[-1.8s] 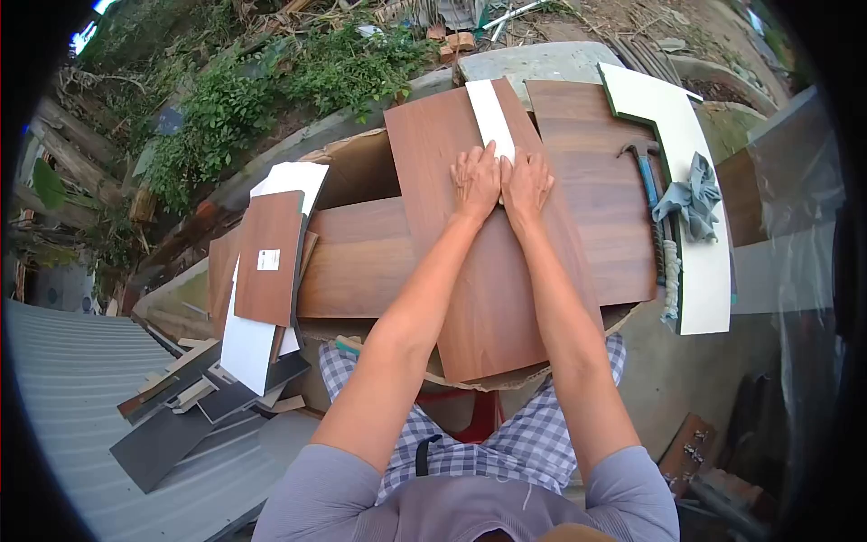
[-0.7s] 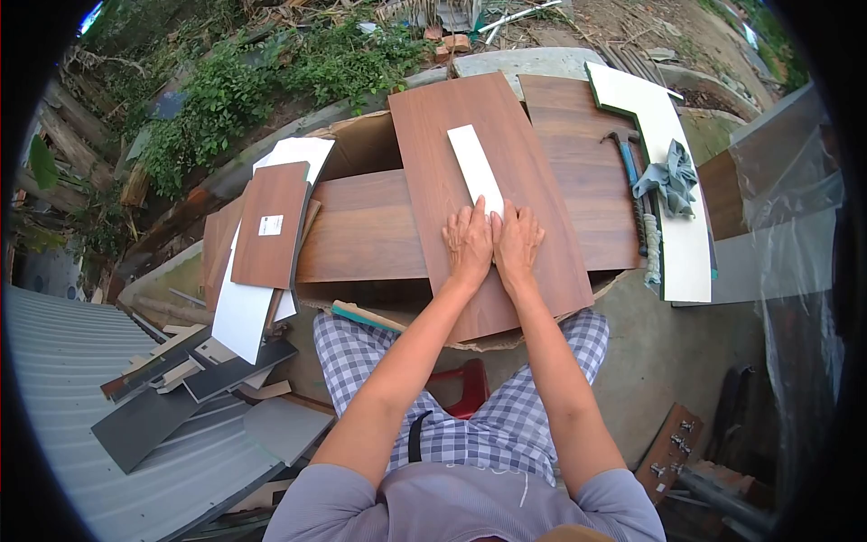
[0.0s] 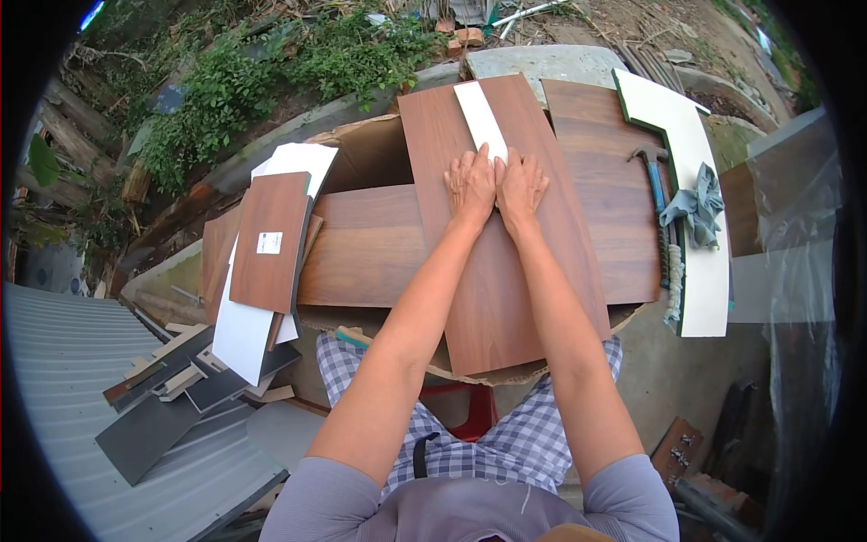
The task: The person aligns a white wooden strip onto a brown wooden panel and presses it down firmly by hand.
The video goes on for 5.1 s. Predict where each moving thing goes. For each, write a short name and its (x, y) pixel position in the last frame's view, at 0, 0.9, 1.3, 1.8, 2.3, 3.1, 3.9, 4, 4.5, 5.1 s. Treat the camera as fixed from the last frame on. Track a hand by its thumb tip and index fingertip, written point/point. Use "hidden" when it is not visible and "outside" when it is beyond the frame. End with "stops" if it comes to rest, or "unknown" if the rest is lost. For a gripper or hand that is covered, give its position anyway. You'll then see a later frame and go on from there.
white wooden strip: (485, 131) (499, 187) (489, 284) (476, 210) (461, 149) (480, 141) (458, 256) (454, 239) (441, 165) (438, 132)
left hand: (490, 166)/(483, 144) (503, 237)/(498, 209) (492, 334)/(486, 307) (485, 253)/(474, 227) (469, 181)/(460, 162) (478, 178)/(476, 156) (463, 301)/(456, 273) (462, 283)/(453, 257) (448, 199)/(441, 178) (443, 159)/(436, 142)
right hand: (497, 162)/(509, 155) (513, 233)/(528, 214) (500, 329)/(516, 307) (492, 249)/(505, 227) (476, 179)/(487, 162) (487, 179)/(503, 165) (472, 295)/(487, 274) (470, 278)/(485, 258) (457, 197)/(468, 184) (450, 157)/(463, 150)

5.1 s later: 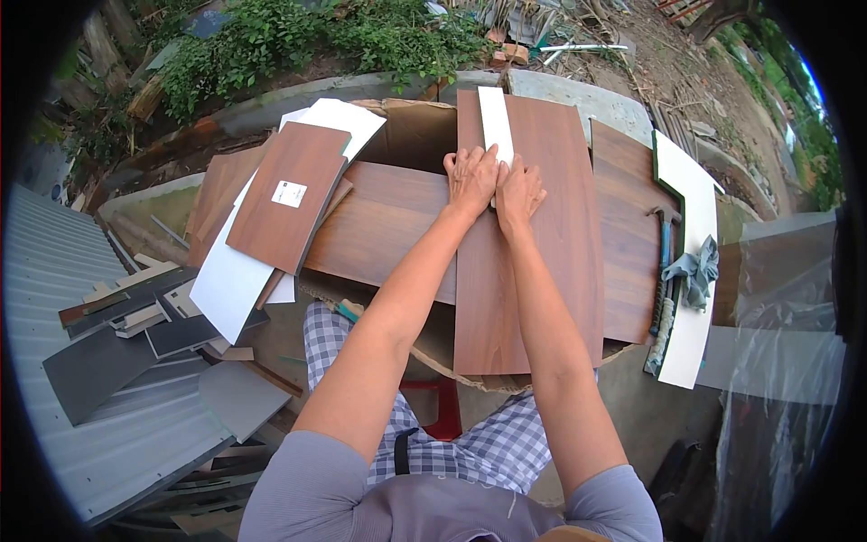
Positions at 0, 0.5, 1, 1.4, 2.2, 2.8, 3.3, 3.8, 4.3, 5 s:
white wooden strip: (499, 137) (506, 228) (477, 279) (475, 230) (474, 157) (482, 134) (486, 159) (505, 282) (503, 209) (503, 140)
left hand: (496, 164)/(494, 146) (500, 268)/(499, 242) (475, 324)/(471, 297) (477, 268)/(469, 243) (478, 188)/(471, 168) (485, 161)/(480, 145) (492, 191)/(486, 171) (501, 334)/(500, 305) (506, 249)/(500, 223) (508, 172)/(502, 153)
right hand: (503, 164)/(514, 161) (509, 269)/(527, 254) (481, 321)/(500, 302) (480, 266)/(497, 253) (481, 188)/(495, 180) (487, 162)/(500, 158) (495, 192)/(508, 184) (509, 333)/(527, 315) (511, 248)/(525, 235) (512, 173)/(522, 167)

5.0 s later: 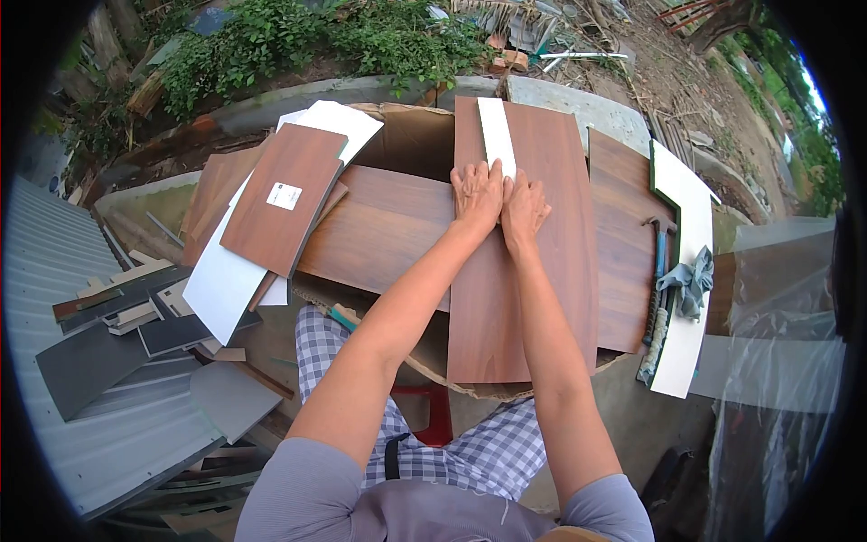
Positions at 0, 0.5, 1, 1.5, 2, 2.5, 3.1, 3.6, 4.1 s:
white wooden strip: (500, 148) (514, 152) (527, 296) (531, 237) (528, 178) (533, 147) (561, 264) (561, 255) (561, 198)
left hand: (504, 180)/(498, 160) (515, 178)/(511, 160) (521, 346)/(526, 319) (526, 279)/(530, 254) (526, 214)/(527, 190) (529, 177)/(530, 157) (552, 316)/(555, 289) (559, 297)/(558, 270) unknown
right hand: (508, 181)/(518, 175) (518, 180)/(530, 175) (529, 342)/(546, 325) (537, 275)/(549, 261) (535, 211)/(545, 202) (538, 175)/(547, 170) (559, 313)/(574, 297) (565, 294)/(577, 279) (567, 230)/(578, 219)

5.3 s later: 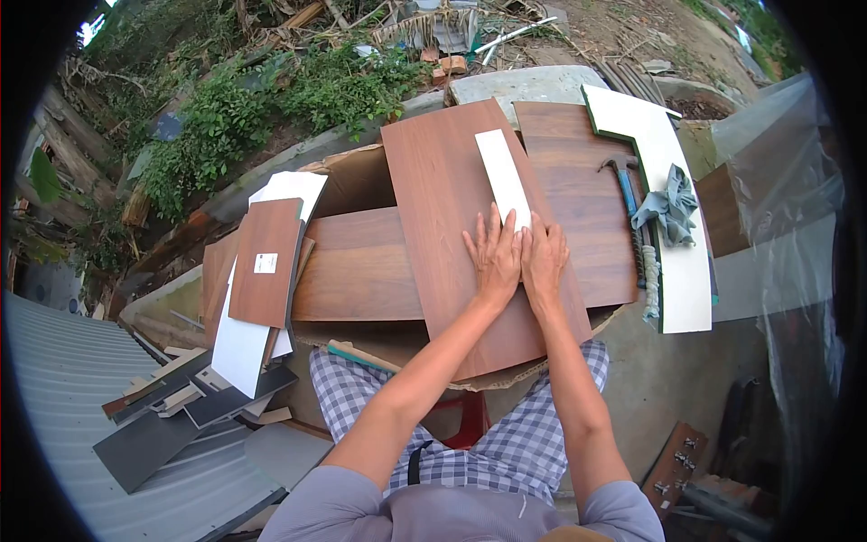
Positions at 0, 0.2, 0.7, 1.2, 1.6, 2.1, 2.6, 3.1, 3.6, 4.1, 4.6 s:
white wooden strip: (509, 191) (540, 248) (537, 216) (525, 172) (517, 145) (516, 129) (522, 175) (530, 264) (517, 230) (507, 190) (499, 157)
left hand: (521, 237)/(513, 212) (550, 292)/(541, 266) (551, 257)/(539, 232) (539, 204)/(528, 184) (532, 171)/(518, 155) (525, 152)/(517, 137) (535, 219)/(522, 194) (538, 308)/(529, 281) (528, 270)/(519, 245) (518, 221)/(507, 201) (506, 183)/(498, 166)
right hand: (526, 231)/(535, 215) (555, 288)/(564, 271) (556, 252)/(563, 235) (543, 199)/(548, 187) (534, 169)/(538, 161) (529, 149)/(536, 147) (542, 214)/(548, 200) (545, 305)/(555, 287) (535, 266)/(542, 246) (523, 221)/(528, 201) (513, 182)/(517, 166)

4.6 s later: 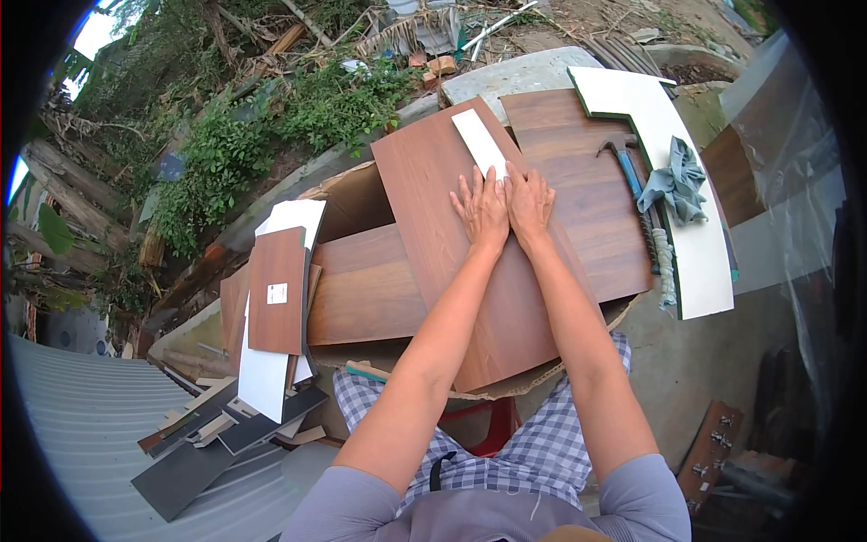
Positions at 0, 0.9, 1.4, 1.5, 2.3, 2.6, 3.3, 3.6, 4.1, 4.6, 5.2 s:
white wooden strip: (489, 159) (486, 154) (498, 278) (499, 279) (478, 204) (466, 170) (456, 140) (453, 145) (486, 287) (479, 280) (462, 220)
left hand: (500, 185)/(490, 168) (494, 178)/(480, 162) (514, 324)/(496, 297) (514, 323)/(496, 297) unknown
right hand: (507, 182)/(509, 165) (500, 176)/(507, 166) (520, 320)/(530, 301) (520, 318)/(529, 299) (496, 230)/(503, 214) (483, 194)/(490, 182) (470, 161)/(478, 152) (467, 168)/(475, 157) (504, 334)/(518, 310) (500, 313)/(508, 292) (481, 245)/(489, 230)

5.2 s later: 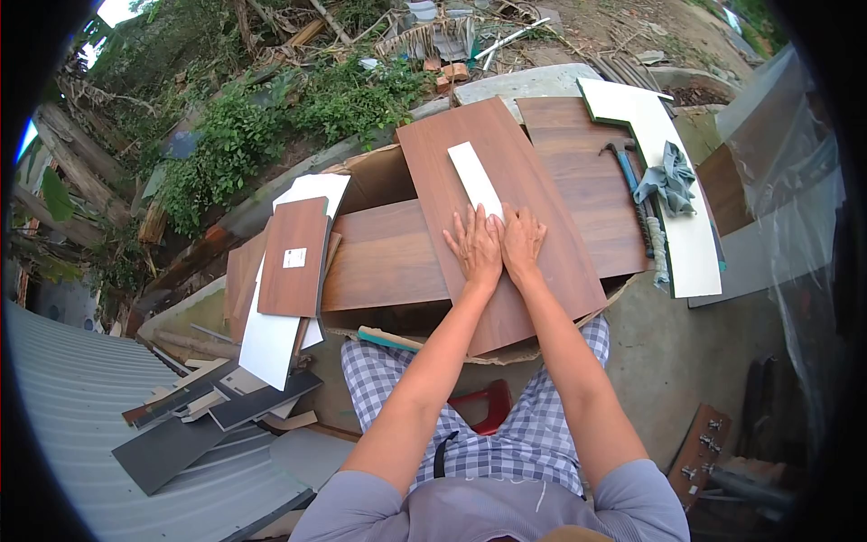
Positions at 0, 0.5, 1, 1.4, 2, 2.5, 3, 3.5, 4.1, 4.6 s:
white wooden strip: (482, 195) (471, 160) (463, 138) (465, 133) (494, 269) (486, 254) (471, 212) (460, 180) (452, 156) (448, 143)
left hand: (491, 221)/(478, 205) (477, 181)/(466, 169) (470, 158)/(460, 148) (471, 151)/(461, 140) (503, 314)/(488, 289) (496, 290)/(481, 268) (480, 241)/(466, 223) (469, 204)/(456, 191) unknown
right hand: (498, 219)/(505, 206) (484, 180)/(492, 172) (477, 157)/(484, 152) (477, 153)/(484, 146) (507, 312)/(519, 288) (503, 289)/(512, 269) (488, 239)/(495, 222) (476, 205)/(484, 192) (466, 176)/(474, 168) (462, 161)/(469, 154)

